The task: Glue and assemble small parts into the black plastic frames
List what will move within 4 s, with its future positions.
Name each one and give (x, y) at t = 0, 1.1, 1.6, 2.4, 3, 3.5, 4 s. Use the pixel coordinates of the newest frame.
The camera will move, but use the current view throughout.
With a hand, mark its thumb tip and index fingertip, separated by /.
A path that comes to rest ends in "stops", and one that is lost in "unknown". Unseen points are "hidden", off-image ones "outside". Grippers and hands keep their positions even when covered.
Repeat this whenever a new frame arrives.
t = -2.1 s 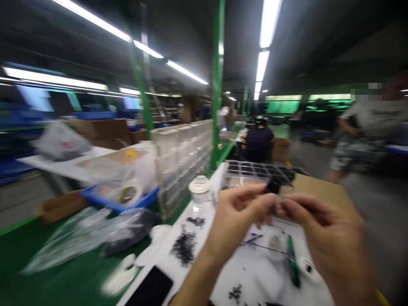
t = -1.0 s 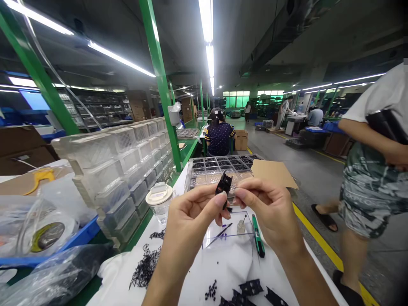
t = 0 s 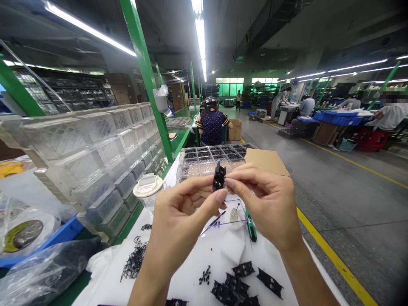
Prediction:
left hand: (227, 190)/(227, 181) (228, 191)/(221, 178) (225, 188)/(221, 179) (224, 183)/(223, 205) (224, 184)/(227, 189) (224, 183)/(226, 186) (224, 183)/(226, 186)
right hand: (229, 182)/(225, 185) (229, 179)/(222, 182) (224, 179)/(219, 182) (227, 171)/(212, 170) (225, 172)/(211, 174) stops

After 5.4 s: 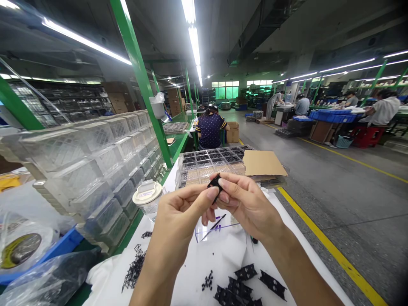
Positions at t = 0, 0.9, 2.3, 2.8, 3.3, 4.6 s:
black plastic frame: (215, 186) (216, 196) hidden hidden outside outside
white glue squeeze bottle: (235, 251) (235, 251) (235, 251) (255, 277) outside outside
left hand: (218, 187)/(222, 194) (216, 201)/(228, 187) unknown
right hand: (219, 179)/(210, 181) (224, 177)/(230, 202) (270, 229)/(280, 231) unknown

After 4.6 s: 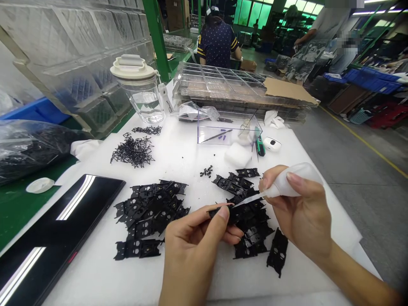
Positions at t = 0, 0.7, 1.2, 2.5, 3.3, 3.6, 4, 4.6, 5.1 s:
black plastic frame: (221, 212) (221, 212) (222, 212) hidden hidden (210, 215) (209, 210) (211, 210) (213, 208)
white glue squeeze bottle: (292, 181) (294, 183) (294, 186) (199, 154) (196, 158) stops
thin metal applicator with black end: (249, 122) (249, 122) (249, 122) (249, 122) (248, 121) (253, 112) (256, 178) (261, 186) (290, 161)
right hand: (281, 174)/(266, 188) (284, 175)/(265, 192) (283, 180)/(267, 197) (199, 158)/(199, 150) (247, 114)/(250, 117) (263, 97)/(265, 104) (270, 173)/(262, 175) (269, 179)/(262, 183) (294, 164)/(293, 164)

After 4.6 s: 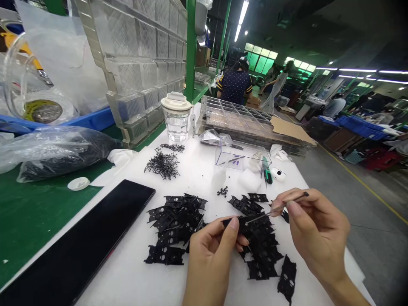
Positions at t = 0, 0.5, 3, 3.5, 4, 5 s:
black plastic frame: (235, 224) (236, 222) hidden hidden outside outside
thin metal applicator with black end: (279, 207) (303, 190) hidden hidden hidden hidden
right hand: (286, 202)/(281, 204) (305, 192)/(305, 192) unknown

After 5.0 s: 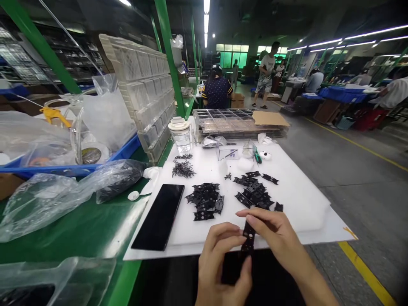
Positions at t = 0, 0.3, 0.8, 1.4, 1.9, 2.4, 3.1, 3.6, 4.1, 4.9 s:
black plastic frame: (249, 237) (226, 233) (223, 215) (227, 201) (216, 194) (213, 197) (213, 198) (212, 200) stops
left hand: (245, 256)/(247, 241) (225, 241)/(232, 231) (225, 220)/(226, 211) (231, 200)/(231, 199) (221, 193)/(217, 189) (222, 196)/(213, 191) (224, 199)/(211, 195) (223, 200)/(213, 196) (221, 201)/(215, 197) (223, 199)/(216, 199)
right hand: (244, 215)/(235, 212) (221, 221)/(209, 226) (188, 175)/(192, 172) (195, 179)/(196, 175) (197, 171)/(193, 169) (217, 196)/(213, 192) (218, 196)/(213, 195) (218, 197)/(212, 199) (220, 197)/(210, 200) (217, 200)/(213, 202)

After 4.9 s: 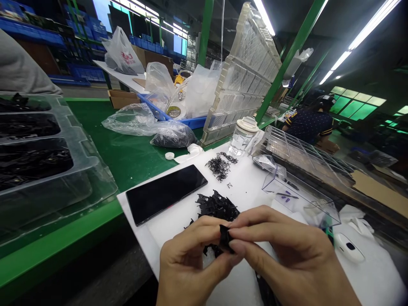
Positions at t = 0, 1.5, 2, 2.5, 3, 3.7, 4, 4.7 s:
black plastic frame: (225, 239) (229, 243) (221, 241) (216, 236) (218, 243) (215, 245) (219, 248) (222, 252)
white glue squeeze bottle: hidden hidden hidden (266, 203) (266, 203) (340, 231) (320, 228) (305, 229)
left hand: (240, 249)/(233, 242) (238, 252)/(238, 241) (231, 245)/(240, 240) (220, 228)/(224, 236) (226, 234)/(225, 243) (226, 232)/(221, 246) (234, 240)/(225, 252) (239, 247)/(229, 257)
right hand: (233, 244)/(226, 242) (239, 242)/(231, 253) (234, 244)/(234, 241) (309, 191)/(306, 193) (266, 201)/(269, 202) (303, 203)/(287, 206) (305, 203)/(283, 239) (284, 208)/(266, 241)

